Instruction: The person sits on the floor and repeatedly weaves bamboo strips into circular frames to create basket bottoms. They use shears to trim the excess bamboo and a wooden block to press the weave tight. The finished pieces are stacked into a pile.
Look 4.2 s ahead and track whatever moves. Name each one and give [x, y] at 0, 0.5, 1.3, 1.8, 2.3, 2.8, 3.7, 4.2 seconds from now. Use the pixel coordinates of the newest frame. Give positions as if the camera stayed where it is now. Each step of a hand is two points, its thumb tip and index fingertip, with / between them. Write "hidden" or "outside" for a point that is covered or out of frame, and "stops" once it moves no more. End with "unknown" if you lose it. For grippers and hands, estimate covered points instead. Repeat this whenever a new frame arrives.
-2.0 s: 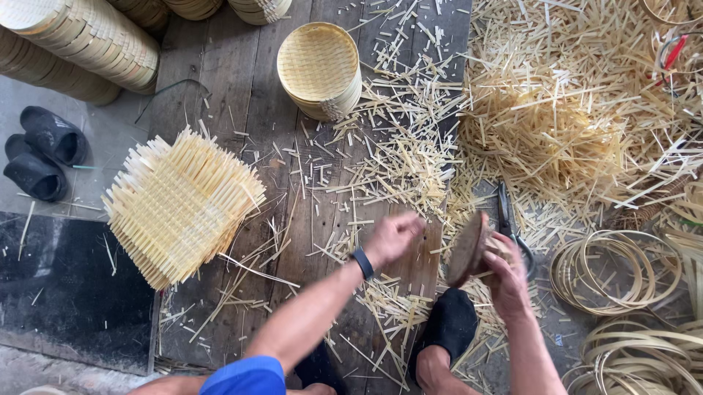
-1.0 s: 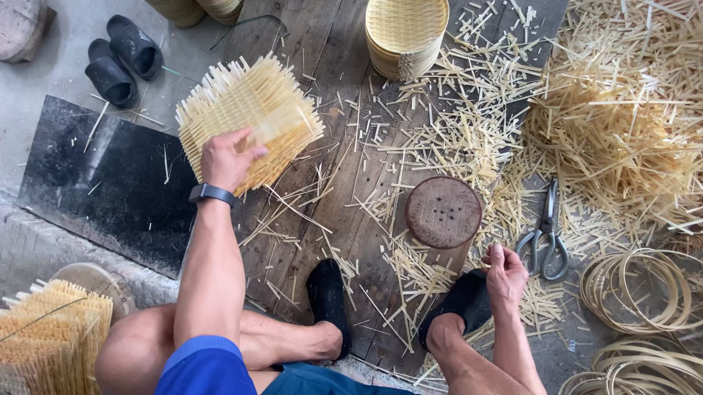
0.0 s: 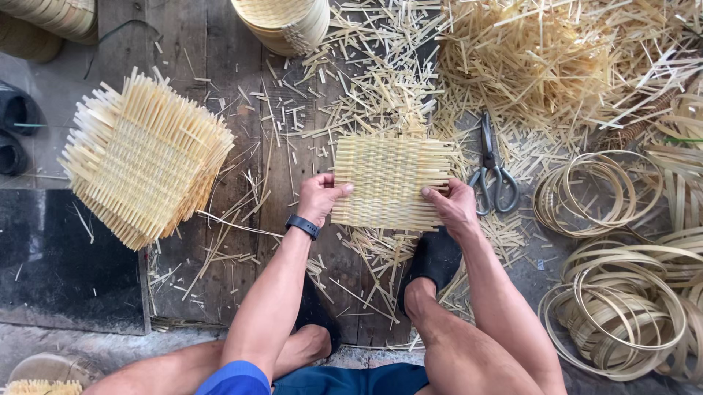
woven bamboo mat: [391, 182] [395, 180] [419, 184] stops
thin bamboo ring: hidden [619, 192] outside outside [549, 205] [489, 330] [432, 207] [419, 203]
left hand: [349, 188]/[344, 180] [357, 181]/[340, 163] [399, 178]/[392, 159] [618, 267]/[610, 232] [516, 218]/[521, 203] [491, 251]/[483, 240] [348, 144]/[369, 165] [375, 150]/[374, 169]
right hand: [422, 188]/[426, 183] [581, 200]/[605, 192] outside outside [652, 248]/[696, 216] [487, 284]/[493, 266] [565, 174]/[502, 175] [508, 170]/[493, 209]

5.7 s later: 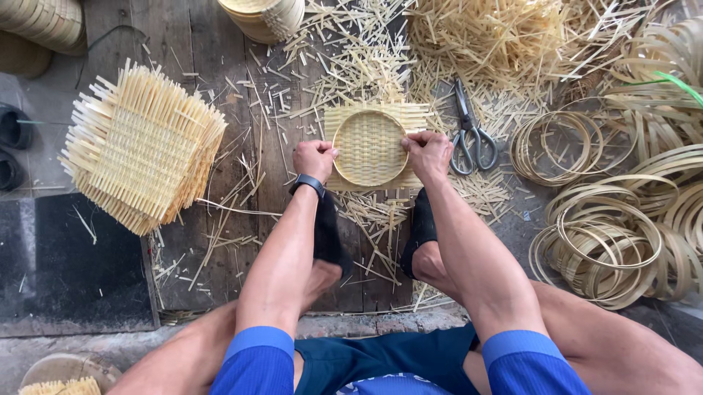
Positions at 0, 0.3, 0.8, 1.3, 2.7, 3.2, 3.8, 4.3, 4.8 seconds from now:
round wooden block mold: hidden hidden hidden hidden hidden [361, 107] [358, 160] [359, 158] [367, 159]
woven bamboo mat: [371, 148] [371, 148] [371, 148] [373, 138] [362, 140] [397, 116] [387, 120] [369, 112] [370, 113]
metal shears: [469, 132] [469, 132] [469, 132] [469, 132] [469, 132] [469, 132] [454, 146] [430, 159] [425, 165]
left hand: [335, 150]/[329, 145] [336, 152]/[329, 147] [336, 149]/[330, 146] [366, 109]/[367, 107] [356, 117]/[357, 119] [357, 146]/[369, 137] [368, 173]/[342, 134] [378, 183]/[339, 139] [375, 181]/[358, 138]
right hand: [404, 140]/[411, 134] [404, 143]/[410, 138] [403, 142]/[411, 136] [367, 181]/[368, 196] [374, 114]/[375, 129] [542, 141]/[552, 145] [454, 178]/[468, 163] [407, 182]/[413, 184] [422, 180]/[447, 174]

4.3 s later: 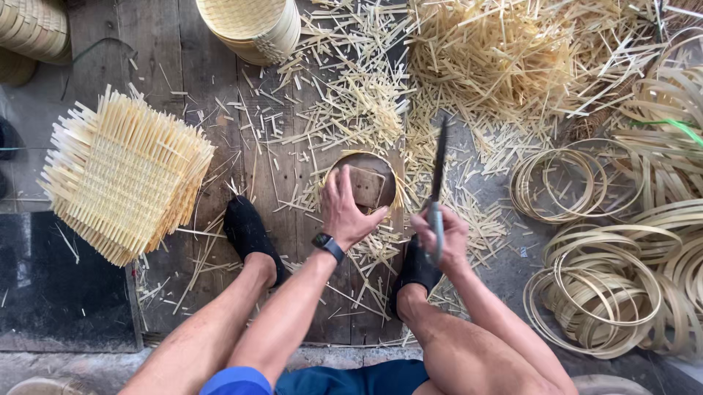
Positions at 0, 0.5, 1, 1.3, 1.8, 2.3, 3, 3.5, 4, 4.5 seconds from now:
round wooden block mold: [361, 185] [370, 187] [374, 195] [367, 196] [378, 200] [376, 208] [374, 206] [372, 204] [370, 208] [371, 210]
woven bamboo mat: [368, 155] [369, 156] [371, 164] [366, 163] [357, 176] [357, 177] [363, 171] [376, 170] hidden hidden
metal shears: [436, 197] [431, 199] [422, 187] [444, 192] [421, 190] [420, 190] [423, 189] [418, 190] [417, 192] [423, 193]
left hand: [380, 212]/[342, 165] [377, 210]/[361, 165] [368, 224]/[386, 177] [386, 212]/[353, 168] [376, 224]/[382, 177] [361, 228]/[389, 193] [373, 234]/[368, 182] [377, 224]/[355, 177] [361, 229]/[374, 184] [352, 228]/[388, 201]
right hand: [410, 217]/[416, 219] [428, 212]/[456, 206] [432, 199]/[452, 187] [450, 201]/[468, 193] [430, 205]/[451, 189] [442, 198]/[452, 190] [436, 202]/[454, 187] [431, 205]/[447, 189] [435, 198]/[448, 194] [449, 202]/[453, 198]

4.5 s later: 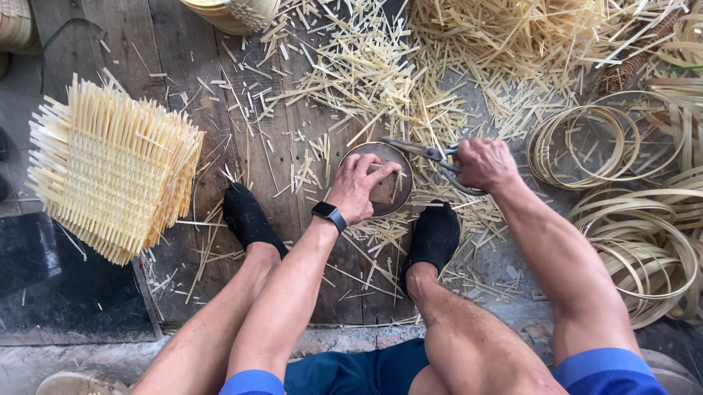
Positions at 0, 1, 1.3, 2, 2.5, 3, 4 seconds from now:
round wooden block mold: [378, 179] [392, 189] [392, 188] [389, 170] [383, 184] [388, 176] [477, 168]
woven bamboo mat: hidden hidden hidden hidden [380, 147] [371, 145] outside
metal shears: [436, 156] [491, 136] stops
left hand: [359, 199]/[397, 168] [377, 159]/[374, 152] [360, 187]/[357, 190] [373, 193]/[378, 198] [359, 187]/[356, 185] [349, 162]/[360, 155] [294, 75]/[302, 58]
right hand: [465, 163]/[470, 158] [419, 162]/[423, 162] [437, 179]/[437, 182] [418, 188]/[415, 193] [411, 196]/[430, 163] [392, 193]/[407, 170] [462, 178]/[500, 154]

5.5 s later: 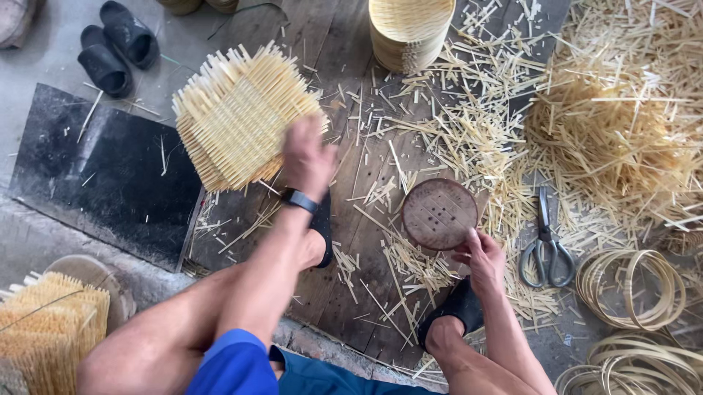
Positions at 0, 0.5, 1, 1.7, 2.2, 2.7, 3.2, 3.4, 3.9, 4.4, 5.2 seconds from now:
woven bamboo mat: [246, 114] [246, 108] [244, 108] [447, 223] [448, 222] [451, 217] [522, 265] stops
thin bamboo ring: hidden hidden hidden hidden hidden [666, 287] [682, 263] [606, 346] [487, 341] [482, 251] [456, 216]
left hand: [335, 149]/[322, 116] [262, 153]/[243, 127] [212, 143]/[204, 143] [406, 206]/[400, 205] [406, 208]/[386, 189] [417, 205]/[398, 180] [520, 239]/[529, 213] [582, 287]/[585, 265] [484, 204]/[496, 265] [434, 182]/[442, 204] [426, 183]/[423, 184]
right hand: [471, 231]/[463, 233] [478, 241]/[466, 242] [477, 241]/[467, 242] [503, 232]/[484, 231] [479, 237]/[482, 230] [621, 276]/[632, 276] [672, 306]/[680, 297] [622, 296]/[628, 278] [471, 288]/[479, 274] [596, 240]/[548, 240] [497, 227]/[504, 227]

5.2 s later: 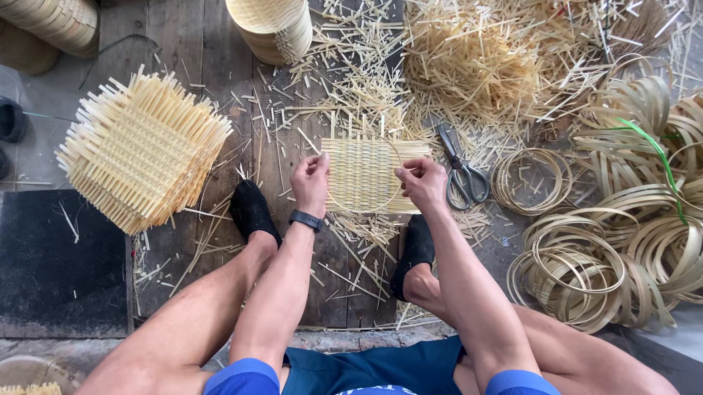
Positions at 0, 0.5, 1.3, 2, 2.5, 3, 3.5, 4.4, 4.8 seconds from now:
woven bamboo mat: [368, 176] [368, 176] [368, 176] [369, 180] [373, 177] [374, 175] [361, 186] [363, 174] [401, 148]
left hand: [326, 156]/[324, 159] [329, 180]/[325, 176] [332, 184]/[326, 180] [356, 153]/[355, 146] [364, 149]/[363, 148] [363, 148]/[360, 151] [358, 152]/[358, 153] [338, 163]/[333, 157] [374, 194]/[383, 192]
right hand: [397, 171]/[403, 170] [396, 178]/[399, 174] [397, 178]/[401, 176] [364, 215]/[369, 221] [367, 215]/[365, 223] [371, 196]/[374, 203] [380, 146]/[381, 157] [482, 123]/[488, 119] [499, 200]/[501, 202]

